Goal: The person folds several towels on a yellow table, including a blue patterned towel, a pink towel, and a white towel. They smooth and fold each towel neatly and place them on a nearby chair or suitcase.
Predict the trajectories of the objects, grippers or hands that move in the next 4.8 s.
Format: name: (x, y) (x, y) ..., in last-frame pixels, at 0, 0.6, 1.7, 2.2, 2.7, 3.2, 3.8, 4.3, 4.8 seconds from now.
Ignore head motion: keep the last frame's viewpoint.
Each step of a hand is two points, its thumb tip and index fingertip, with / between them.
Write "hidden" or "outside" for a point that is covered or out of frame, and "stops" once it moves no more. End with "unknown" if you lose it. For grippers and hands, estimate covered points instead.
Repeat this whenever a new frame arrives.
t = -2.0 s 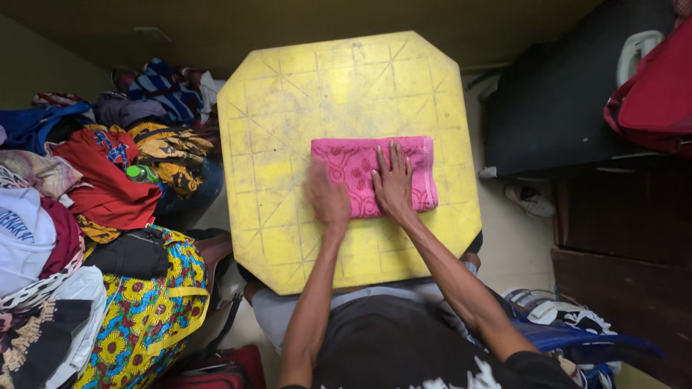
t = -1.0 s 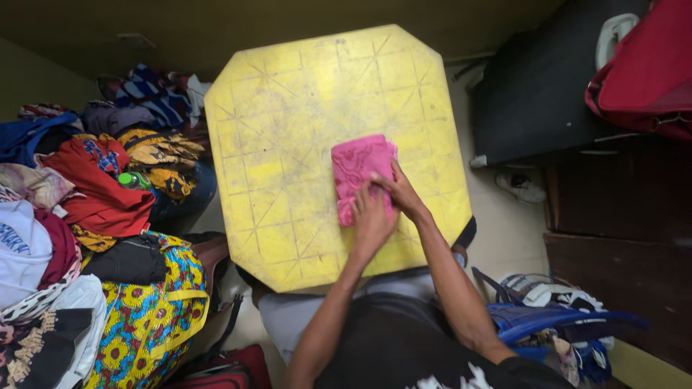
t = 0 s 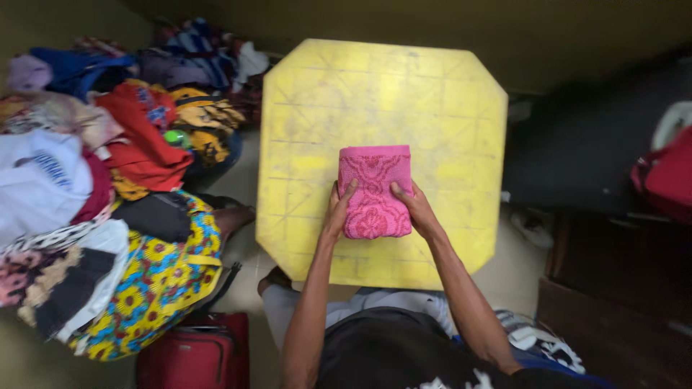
pink patterned towel: (375, 191) (238, 208) outside outside outside outside outside outside outside
left hand: (354, 182)/(350, 173) (135, 239)/(158, 221) outside outside outside outside outside outside outside
right hand: (394, 185)/(395, 173) (198, 226)/(213, 194) outside outside outside outside outside outside outside

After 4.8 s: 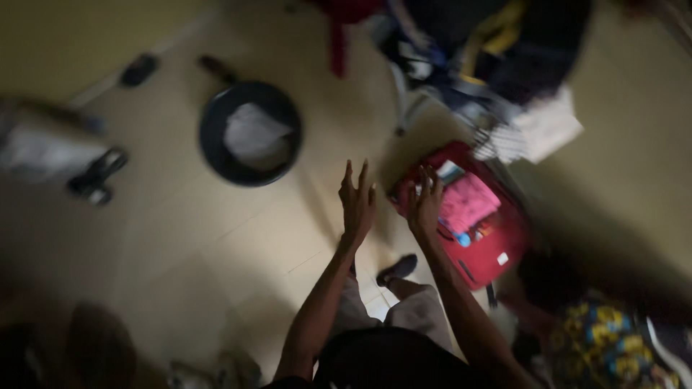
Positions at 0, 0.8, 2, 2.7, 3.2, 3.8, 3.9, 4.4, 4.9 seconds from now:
white towel: (257, 136) (257, 136) (257, 136) (250, 131) (253, 136) (208, 112) (192, 115) (208, 166) (247, 295)
left hand: (374, 184)/(365, 161) (164, 205)/(126, 188) (130, 54)/(130, 23) (232, 115)/(239, 106) (233, 117)/(238, 115) (171, 70)/(182, 79) (153, 63)/(168, 78) (145, 163)/(180, 169) (218, 279)/(246, 280)
right hand: (410, 185)/(424, 167) (210, 168)/(213, 148) (185, 62)/(197, 55) (249, 130)/(257, 123) (242, 150)/(250, 147) (207, 116)/(216, 117) (188, 116)/(203, 117) (182, 233)/(197, 202) (206, 388)/(226, 368)

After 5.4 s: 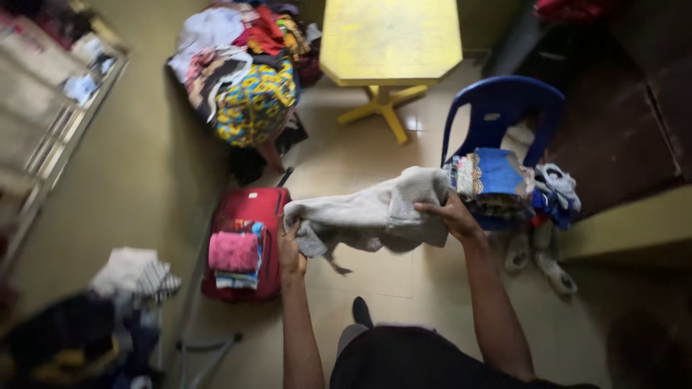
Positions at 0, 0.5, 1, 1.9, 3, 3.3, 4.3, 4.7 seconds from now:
white towel: (368, 216) (356, 161) (368, 89) outside outside outside (377, 16) (377, 16)
left hand: (296, 220)/(291, 207) (303, 124)/(306, 121) (329, 46)/(339, 50) outside outside outside (327, 36)/(323, 30) (378, 28)/(377, 27)
right hand: (417, 209)/(416, 184) (424, 145)/(397, 151) (413, 91)/(397, 95) outside outside outside (429, 40)/(433, 45) outside

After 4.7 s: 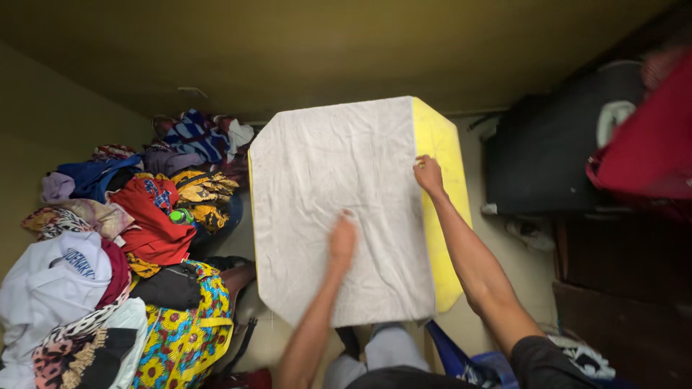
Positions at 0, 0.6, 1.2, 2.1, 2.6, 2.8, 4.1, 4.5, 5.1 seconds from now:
white towel: (341, 211) (341, 212) (367, 207) (366, 229) (366, 229) (366, 229) (357, 227) (358, 225) (362, 233)
left hand: (346, 225)/(343, 217) (431, 256)/(429, 260) (386, 253)/(382, 241) (277, 293)/(263, 287) (326, 246)/(322, 234) (324, 243)/(321, 232) (282, 253)/(275, 252) (293, 291)/(288, 288) (311, 345)/(304, 338)
right hand: (413, 163)/(417, 155) (414, 134)/(421, 135) (440, 196)/(463, 183) (441, 372)/(443, 376) (459, 337)/(459, 337) (463, 344)/(463, 343) (433, 249)/(443, 245) (431, 289)/(439, 287) (430, 339)/(428, 337)

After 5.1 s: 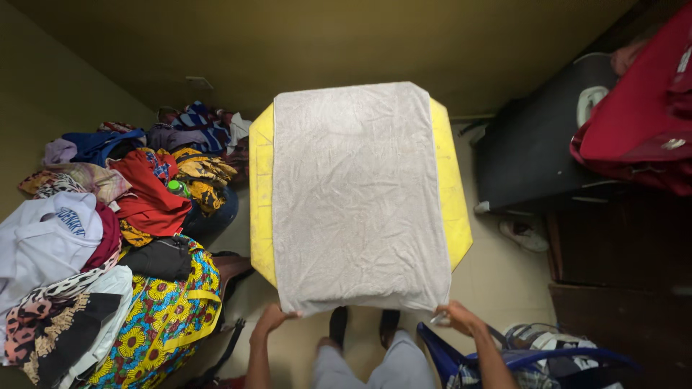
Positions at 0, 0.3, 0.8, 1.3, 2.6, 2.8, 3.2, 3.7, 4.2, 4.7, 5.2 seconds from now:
white towel: (359, 200) (359, 211) (352, 197) (355, 164) (361, 169) (362, 185) (365, 208) (357, 175) (357, 162) (359, 164) (365, 198)
left hand: (305, 313)/(297, 310) (291, 293)/(292, 296) (285, 265)/(289, 265) (265, 180)/(271, 178) (284, 235)/(274, 236) (285, 263)/(277, 263) (285, 316)/(279, 313) (255, 230)/(256, 220) (277, 191)/(264, 184) (293, 217)/(281, 223) (289, 255)/(281, 254)
right hand: (427, 308)/(425, 308) (434, 306)/(425, 295) (438, 277)/(439, 273) (457, 156)/(446, 160) (441, 226)/(445, 223) (446, 255)/(447, 252) (450, 307)/(449, 306) (468, 216)/(460, 217) (433, 189)/(447, 181) (431, 205)/(437, 206) (443, 248)/(446, 245)

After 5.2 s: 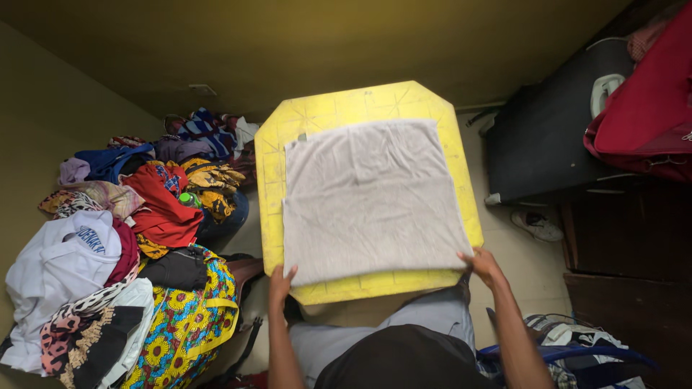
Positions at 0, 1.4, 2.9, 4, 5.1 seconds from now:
white towel: (372, 203) (365, 185) (376, 177) (392, 189) (410, 200)
left hand: (300, 262)/(292, 260) (297, 208)/(271, 215) (399, 209)/(389, 187) (360, 191)/(352, 195) (392, 213)/(387, 194)
right hand: (453, 251)/(456, 246) (379, 201)/(381, 190) (391, 154)/(391, 150) (420, 193)/(424, 191) (418, 202)/(434, 190)

